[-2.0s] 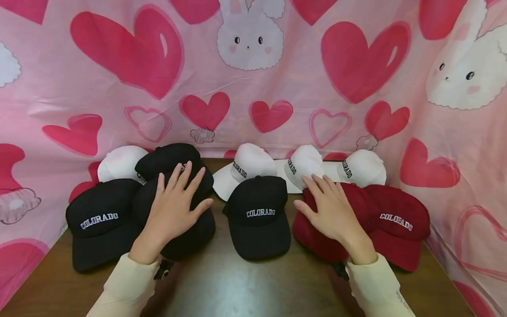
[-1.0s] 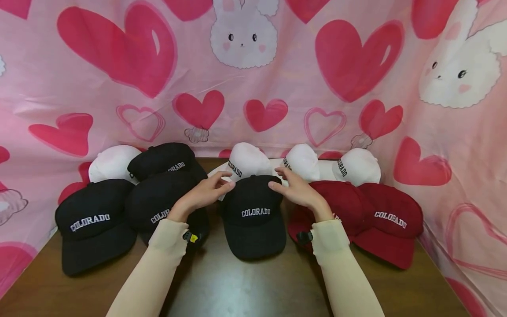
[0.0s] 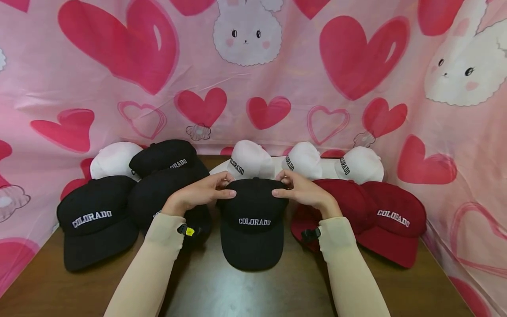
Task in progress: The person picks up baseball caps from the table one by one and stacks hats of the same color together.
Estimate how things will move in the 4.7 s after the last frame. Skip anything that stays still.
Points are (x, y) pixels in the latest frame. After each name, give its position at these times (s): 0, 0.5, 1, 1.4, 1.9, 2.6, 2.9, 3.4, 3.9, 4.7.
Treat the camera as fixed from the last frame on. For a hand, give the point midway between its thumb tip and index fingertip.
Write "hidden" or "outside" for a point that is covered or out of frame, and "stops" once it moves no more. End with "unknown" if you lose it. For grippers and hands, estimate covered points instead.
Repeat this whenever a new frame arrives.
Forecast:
left hand: (234, 192) (235, 185) (231, 185) (231, 190) (228, 191) (208, 168) (184, 159) (142, 164) (141, 177) (141, 184)
right hand: (275, 190) (274, 185) (270, 184) (267, 187) (264, 187) (269, 174) (266, 171) (252, 176) (236, 186) (234, 189)

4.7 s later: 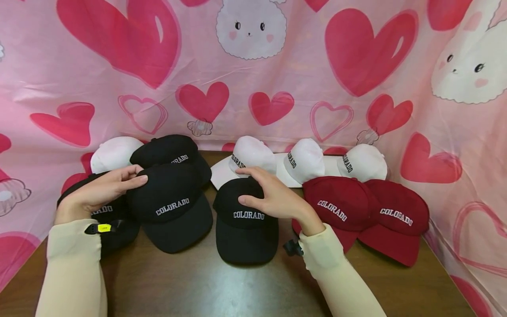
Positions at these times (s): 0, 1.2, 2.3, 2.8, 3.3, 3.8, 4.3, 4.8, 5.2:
black Colorado baseball cap: (170, 207) (197, 210) (225, 223) (231, 224) (239, 226) (243, 227) (250, 227) (253, 224) (251, 222)
left hand: (142, 182) (172, 176) (204, 184) (212, 185) (220, 187) (225, 188) (235, 185) (241, 184) (241, 184)
right hand: (237, 187) (244, 179) (243, 185) (246, 188) (253, 190) (257, 191) (264, 192) (270, 193) (271, 192)

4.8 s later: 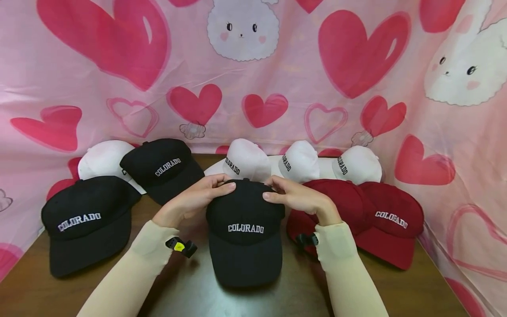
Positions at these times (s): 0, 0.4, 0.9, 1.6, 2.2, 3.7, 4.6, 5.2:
left hand: (234, 189) (235, 189) (235, 188) (233, 193) (233, 194) (204, 166) (140, 144) (129, 151)
right hand: (264, 197) (265, 197) (264, 194) (264, 193) (267, 195) (270, 178) (257, 177) (247, 184)

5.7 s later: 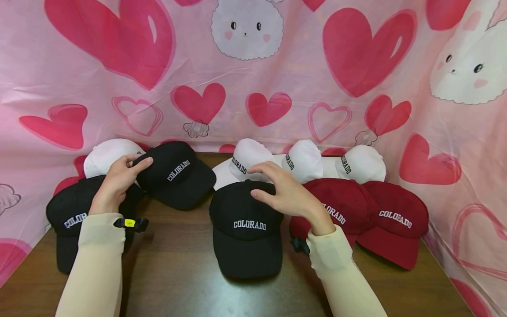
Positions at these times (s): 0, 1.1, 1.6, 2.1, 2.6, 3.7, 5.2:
black Colorado baseball cap: (173, 174) (170, 170) (172, 172) (177, 174) (188, 185) (236, 218) (249, 229)
left hand: (141, 156) (148, 141) (147, 142) (151, 145) (160, 150) (223, 178) (239, 189)
right hand: (250, 186) (253, 184) (255, 180) (258, 176) (257, 175) (261, 183) (271, 196)

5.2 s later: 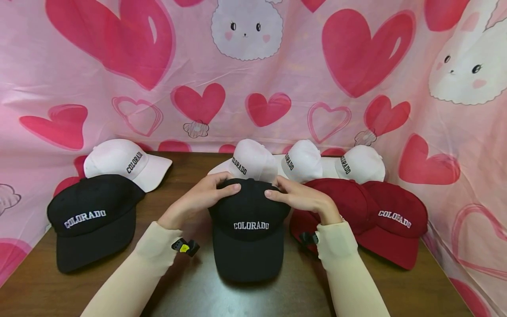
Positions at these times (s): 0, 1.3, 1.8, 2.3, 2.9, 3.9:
left hand: (239, 189) (229, 191) (228, 191) (227, 191) (225, 191) (202, 175)
right hand: (271, 196) (273, 197) (273, 196) (271, 194) (271, 195) (276, 187)

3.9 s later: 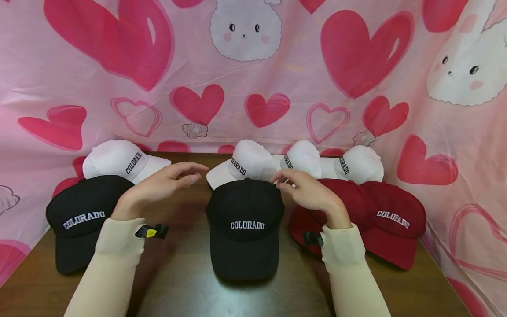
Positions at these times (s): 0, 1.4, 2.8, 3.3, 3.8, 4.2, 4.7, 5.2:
black Colorado baseball cap: (85, 219) (85, 219) (104, 224) (118, 219) (154, 189) (172, 194) (196, 210) (219, 225)
left hand: (201, 176) (91, 153) (89, 185) (108, 179) (128, 160) (150, 164) (181, 176) (212, 190)
right hand: (275, 188) (253, 182) (247, 187) (248, 188) (247, 186) (246, 183) (236, 181) (233, 190)

